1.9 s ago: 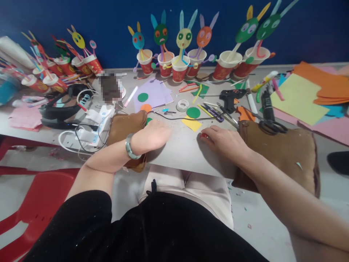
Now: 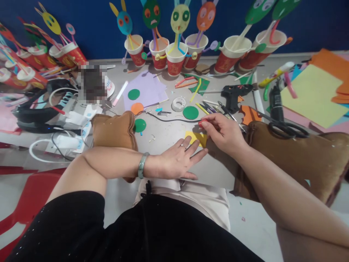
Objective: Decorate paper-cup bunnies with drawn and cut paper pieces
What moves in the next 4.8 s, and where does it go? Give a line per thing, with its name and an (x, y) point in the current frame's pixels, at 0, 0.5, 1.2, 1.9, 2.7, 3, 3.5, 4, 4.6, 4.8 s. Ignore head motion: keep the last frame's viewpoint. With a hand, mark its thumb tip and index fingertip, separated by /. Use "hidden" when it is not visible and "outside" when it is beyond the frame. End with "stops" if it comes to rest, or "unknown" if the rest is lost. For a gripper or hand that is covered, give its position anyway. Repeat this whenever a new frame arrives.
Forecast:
small red cap: (201, 124) (202, 123) (211, 118) (192, 134) (192, 135) (199, 129) (190, 136) stops
left hand: (196, 177)/(205, 150) (195, 173)/(203, 147) (193, 175)/(199, 150) (194, 177)/(202, 152) (194, 180)/(202, 156) (196, 181)/(201, 158) (195, 180)/(201, 157) (194, 181)/(200, 157) (194, 182)/(199, 156) (193, 186)/(200, 156)
right hand: (198, 122)/(200, 123) (199, 122)/(200, 122) (209, 116)/(210, 116) (189, 136)/(189, 134) (191, 136)/(191, 134) (199, 130)/(198, 128) (189, 138)/(190, 137) (190, 138)/(188, 137) (191, 140)/(191, 134) (191, 139)/(193, 138)

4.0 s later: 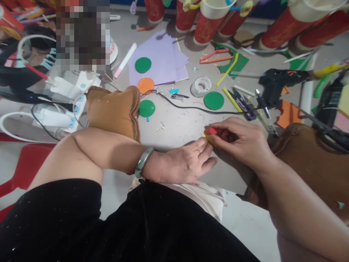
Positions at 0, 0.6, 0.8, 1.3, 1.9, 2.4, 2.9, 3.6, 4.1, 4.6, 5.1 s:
small yellow paper piece: (208, 138) (210, 137) (208, 139) (207, 135) (207, 138) (207, 139) (207, 139) (207, 136) (207, 138) (207, 135) (220, 139)
left hand: (202, 179)/(213, 155) (201, 180)/(212, 154) (199, 183)/(214, 154) (203, 173)/(213, 158) (203, 173)/(214, 159) (202, 173)/(214, 159) (202, 173)/(214, 160) (207, 165)/(214, 154) (208, 154)/(203, 151) (199, 149)/(198, 148) (189, 150)/(191, 148)
right hand: (208, 132)/(205, 130) (208, 135)/(209, 127) (208, 133)/(211, 133) (211, 135)/(215, 141) (211, 133)/(214, 140) (211, 135)/(214, 142) (212, 134)/(215, 142) (212, 135)/(216, 142) (213, 137)/(211, 138) (212, 136)/(215, 139) (297, 101)/(289, 91)

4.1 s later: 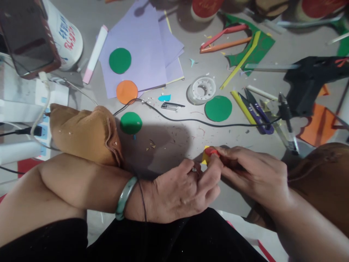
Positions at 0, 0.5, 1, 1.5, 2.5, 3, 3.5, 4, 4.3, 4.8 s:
small yellow paper piece: (206, 156) (205, 154) (222, 158) (211, 159) (206, 153) (206, 155) (222, 157) (222, 158) (222, 159) (223, 161)
black and clear pen: (287, 122) (287, 122) (287, 122) (287, 122) (287, 122) (287, 122) (287, 122) (287, 122) (287, 122) (293, 106)
left hand: (206, 180)/(201, 172) (195, 175)/(194, 169) (184, 170)/(187, 164) (191, 170)/(192, 159) (197, 179)/(198, 169) (197, 178)/(204, 168) (190, 170)/(191, 164) (187, 169)/(187, 162) (188, 171)/(189, 162) (197, 184)/(192, 165)
right hand: (214, 157)/(211, 160) (211, 156)/(215, 159) outside/(343, 116) (212, 157)/(212, 147) (208, 152)/(210, 155) (208, 152)/(209, 155) (234, 153)/(237, 133) (317, 188)/outside (318, 154)/outside (274, 110)/(282, 118)

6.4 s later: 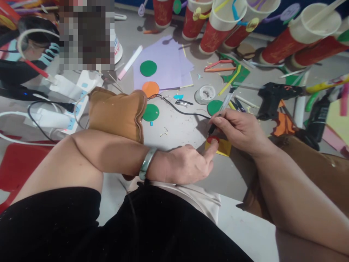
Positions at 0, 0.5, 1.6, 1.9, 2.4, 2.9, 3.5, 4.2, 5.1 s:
black and clear pen: (222, 111) (222, 112) (223, 112) (223, 113) (228, 114) (234, 115) (249, 122) (251, 147) (227, 163)
left hand: (203, 163)/(202, 157) (201, 162)/(199, 157) (200, 163)/(203, 156) (202, 163)/(201, 157) (204, 169)/(199, 156) (202, 169)/(197, 155) (195, 161)/(197, 154) (194, 161)/(196, 153) (194, 157)/(197, 151)
right hand: (208, 117)/(210, 126) (206, 121)/(213, 128) (210, 118)/(215, 126) (209, 121)/(216, 127) (213, 119)/(220, 126) (220, 118)/(226, 129) (229, 124)/(229, 131) (235, 141)/(230, 148) (217, 152)/(212, 153)

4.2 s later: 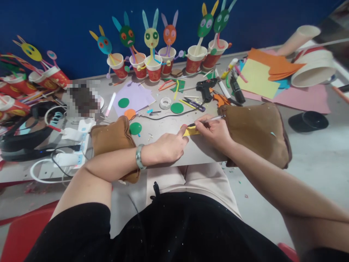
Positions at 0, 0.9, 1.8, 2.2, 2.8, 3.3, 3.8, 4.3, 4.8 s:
black and clear pen: (205, 122) (201, 139) (190, 146) (190, 146) (196, 147) (196, 146) (192, 147) (210, 131) (195, 123)
left hand: (180, 148)/(180, 143) (178, 145)/(180, 142) (175, 143)/(178, 141) (175, 144)/(177, 142) (176, 143)/(178, 141) (176, 143)/(178, 140) (175, 143)/(179, 139) (176, 141)/(179, 138) (180, 126)/(180, 127)
right hand: (194, 122)/(196, 128) (190, 135)/(190, 138) (187, 143)/(179, 139) (187, 143)/(180, 141) (190, 142)/(185, 142) (190, 142)/(185, 142) (186, 143)/(179, 139) (200, 131)/(194, 126) (184, 129)/(184, 128)

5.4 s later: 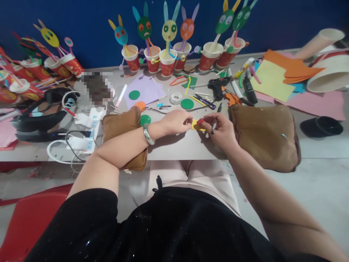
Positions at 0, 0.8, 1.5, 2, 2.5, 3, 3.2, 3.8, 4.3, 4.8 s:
small red cap: (200, 123) (196, 124) (194, 126) stops
black and clear pen: (216, 120) (209, 120) stops
left hand: (187, 125)/(188, 127) (186, 131)/(183, 137) (185, 125)/(185, 129) (185, 125)/(184, 130) (185, 125)/(184, 130) (185, 125)/(185, 131) (186, 125)/(185, 131) (185, 125)/(185, 130) (185, 125)/(185, 130) (189, 121)/(190, 126)
right hand: (199, 123)/(205, 120) (195, 125)/(196, 119) (192, 128)/(195, 122) stops

